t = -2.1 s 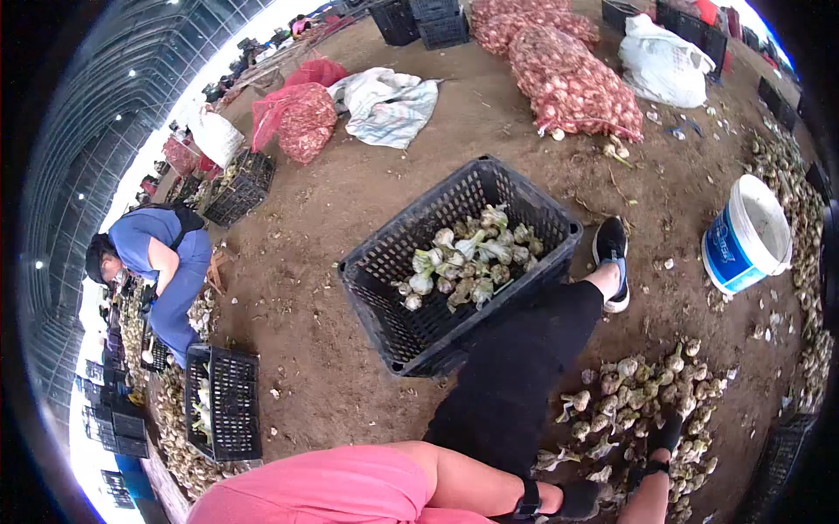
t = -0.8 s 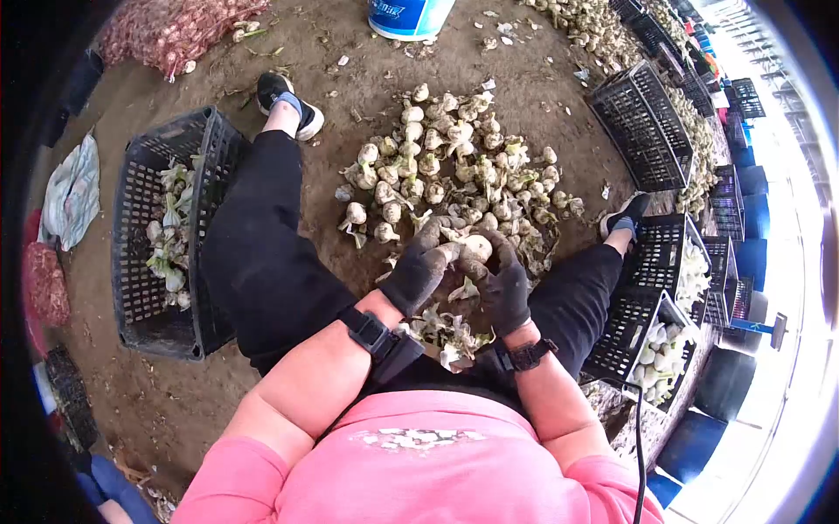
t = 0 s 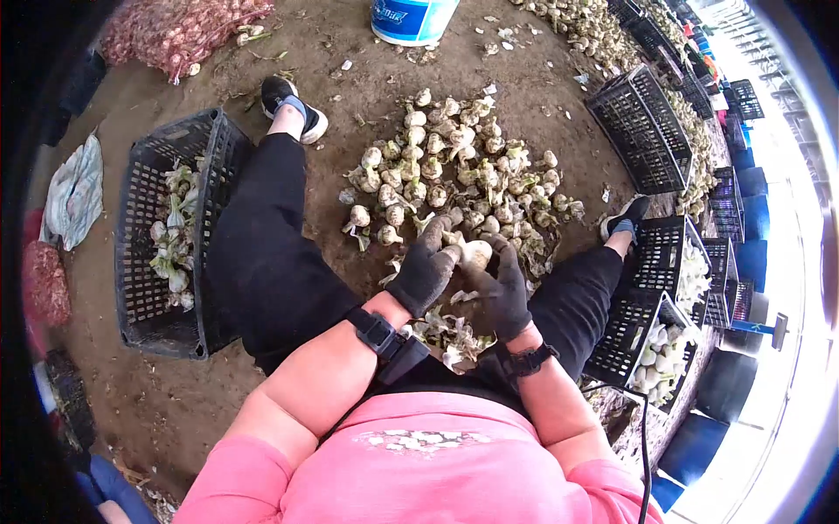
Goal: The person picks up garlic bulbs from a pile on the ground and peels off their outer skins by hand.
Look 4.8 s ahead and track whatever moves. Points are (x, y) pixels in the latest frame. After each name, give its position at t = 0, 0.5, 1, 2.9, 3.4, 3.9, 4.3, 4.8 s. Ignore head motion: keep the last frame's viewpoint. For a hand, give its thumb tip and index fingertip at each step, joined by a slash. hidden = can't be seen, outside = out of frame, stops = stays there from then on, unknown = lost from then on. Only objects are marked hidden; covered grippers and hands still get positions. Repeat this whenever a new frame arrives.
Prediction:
garlic bulb: (476, 254) (477, 257) (501, 251) (480, 275) hidden hidden hidden hidden
garlic bulb: hidden hidden hidden hidden hidden hidden (393, 212) (479, 253)
left hand: (458, 246)/(458, 213) (468, 268)/(484, 227) (449, 284)/(444, 256) (481, 289)/(495, 269) (476, 288)/(481, 284) (456, 242)/(458, 230) (443, 235)/(447, 226) (470, 247)/(473, 238)
right hand: (468, 267)/(481, 238) (488, 248)/(473, 251) (525, 245)/(515, 229) (529, 256)/(519, 256) (681, 280)/(675, 272) (460, 251)/(457, 242) (390, 243)/(383, 218) (487, 248)/(476, 247)

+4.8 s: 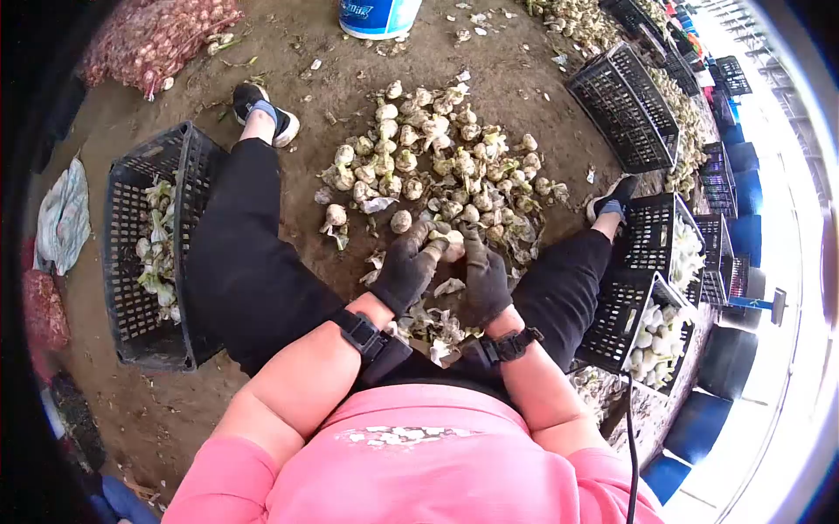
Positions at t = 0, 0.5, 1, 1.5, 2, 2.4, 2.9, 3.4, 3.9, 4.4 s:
garlic bulb: (452, 245) (464, 250) (466, 247) (466, 247) (469, 249) (466, 249) (461, 257) (458, 255) (461, 260) (477, 251)
left hand: (442, 240)/(445, 229) (453, 243)/(460, 236) (453, 248)/(461, 230) (451, 244)/(460, 234) (455, 247)/(459, 229) (452, 245)/(460, 233) (453, 249)/(458, 242) (443, 250)/(451, 226) (453, 265)/(473, 241) (434, 254)/(428, 233)
right hand: (461, 239)/(451, 238) (458, 263)/(469, 234) (464, 257)/(470, 233) (458, 262)/(466, 236) (465, 257)/(472, 233) (479, 249)/(468, 234) (454, 265)/(460, 239) (452, 267)/(461, 242) (478, 245)/(461, 241) (497, 247)/(485, 225)

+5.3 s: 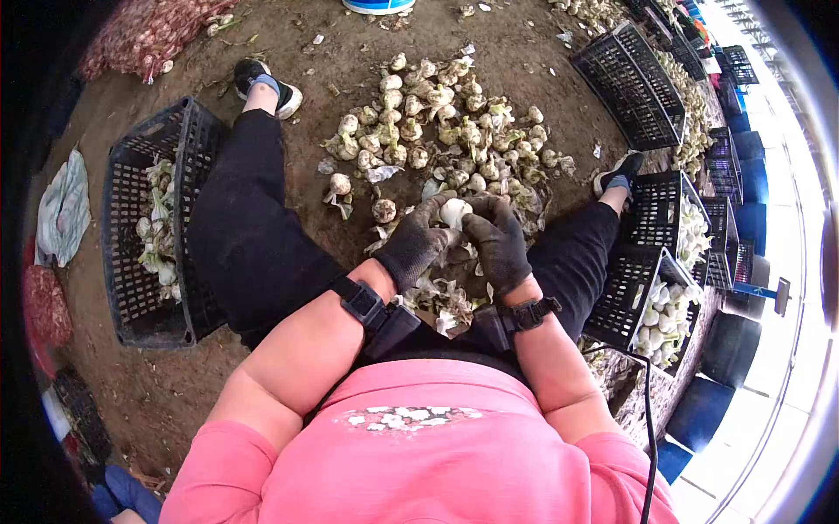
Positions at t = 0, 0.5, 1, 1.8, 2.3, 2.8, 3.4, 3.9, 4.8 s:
garlic bulb: (455, 212) (451, 216) (471, 220) (458, 218) (455, 216) (459, 214) (468, 223) (459, 217) (465, 228)
left hand: (452, 231)/(454, 195) (454, 233)/(452, 198) (459, 240)/(477, 203) (450, 235)/(465, 206) (448, 237)/(463, 204) (453, 233)/(466, 197) (454, 243)/(478, 206) (460, 209)/(462, 191) (454, 202)/(495, 206)
right hand: (466, 212)/(468, 205) (458, 226)/(464, 231) (460, 240)/(459, 238) (473, 226)/(466, 231) (462, 224)/(473, 226) (475, 224)/(476, 226) (487, 227)/(480, 229) (470, 241)/(475, 236) (519, 220)/(505, 209)

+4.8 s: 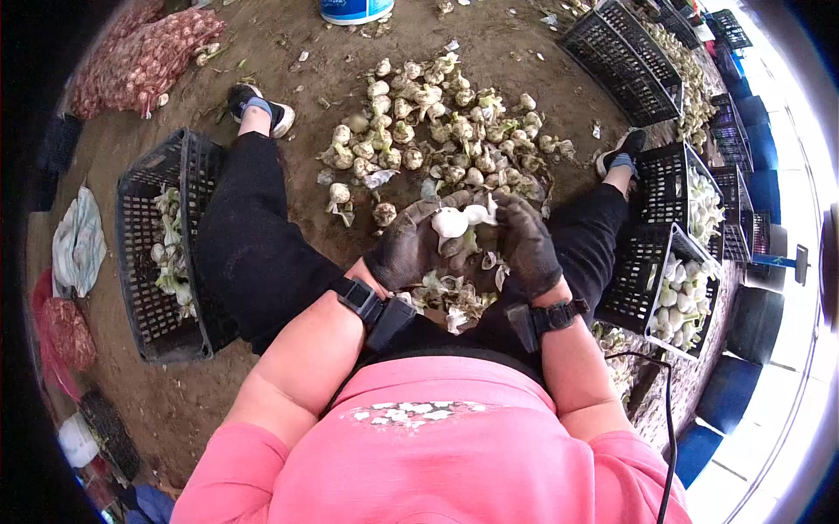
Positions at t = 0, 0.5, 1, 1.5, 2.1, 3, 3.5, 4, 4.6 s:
garlic bulb: (450, 223) (494, 240) hidden hidden hidden hidden hidden hidden hidden
garlic bulb: hidden hidden hidden hidden (416, 131) (437, 196) (435, 201) (439, 205) (449, 195)
left hand: (434, 198)/(479, 198) (496, 228)/(528, 239) (470, 231)/(475, 241) (442, 196)/(455, 200) (407, 191)/(397, 171) (417, 182)/(433, 172) (411, 196)/(417, 160) (402, 196)/(420, 180) (414, 190)/(428, 187)
right hand: (507, 208)/(493, 199) (488, 245)/(493, 216) (610, 191)/(604, 186) (418, 157)/(420, 139) (419, 115)/(412, 116) (438, 211)/(449, 177) (453, 189)/(434, 188) (442, 208)/(437, 178) (440, 206)/(452, 173)

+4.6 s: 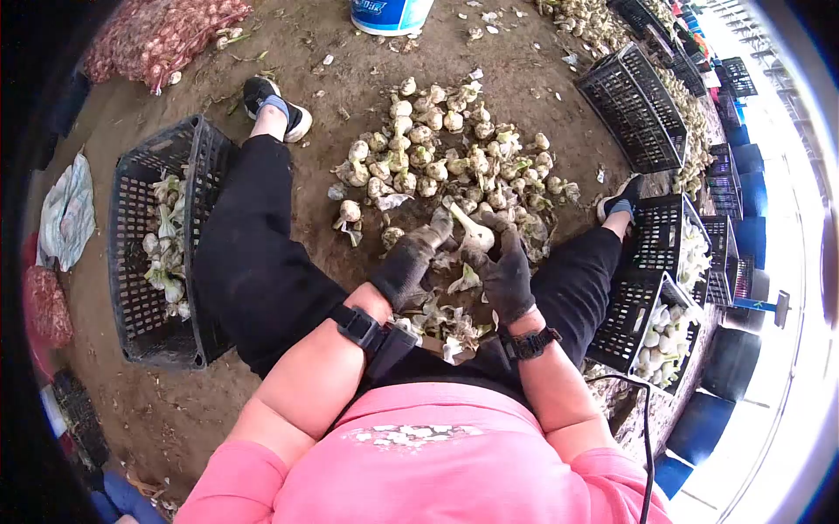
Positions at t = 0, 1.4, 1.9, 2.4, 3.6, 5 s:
garlic bulb: (477, 237) (472, 239) (482, 247) (463, 239) (453, 243) (446, 253)
left hand: (443, 227)/(453, 224) (458, 257)/(478, 215) (431, 240)/(438, 238) (470, 260)/(478, 223) (458, 258)/(462, 227) (440, 261)/(448, 246)
right hand: (467, 248)/(482, 216) (488, 222)/(471, 216) (475, 253)/(473, 235) (488, 240)/(476, 225) (476, 245)/(474, 249) (482, 268)/(478, 248)

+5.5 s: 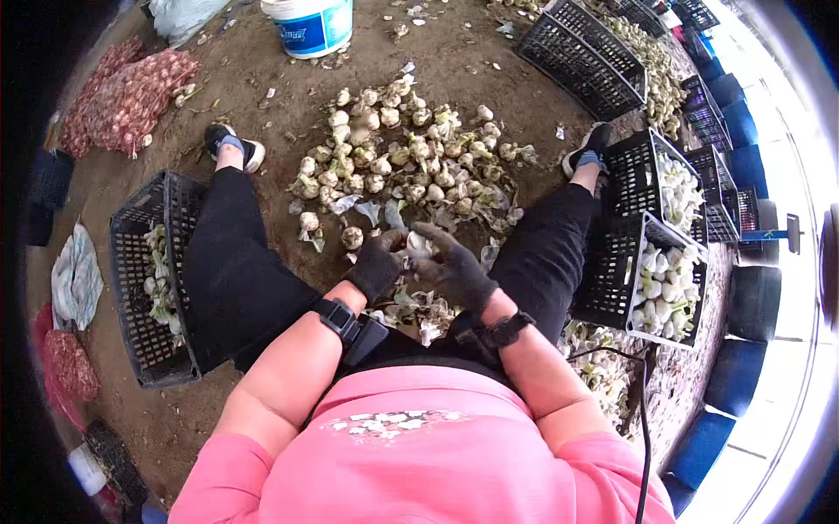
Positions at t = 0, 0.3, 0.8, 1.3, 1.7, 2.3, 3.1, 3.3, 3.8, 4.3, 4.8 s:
garlic bulb: (419, 244) (282, 186) (149, 288) stops
left hand: (412, 249)/(413, 237) (282, 214)/(282, 204) (323, 191)/(328, 180) (366, 199)/(362, 177) (374, 199)/(380, 193) (345, 199)/(351, 182) (341, 202)/(350, 171) (354, 201)/(353, 173) (351, 203)/(364, 176) (345, 200)/(360, 187) (364, 192)/(378, 186)
right hand: (420, 259)/(422, 224) (456, 252)/(451, 248) (357, 186)/(360, 170) (361, 188)/(363, 178) (374, 214)/(374, 184) (366, 213)/(369, 182) (368, 201)/(370, 172) (368, 206)/(362, 177) (377, 197)/(360, 181) (377, 203)/(377, 178) (374, 219)/(383, 183)

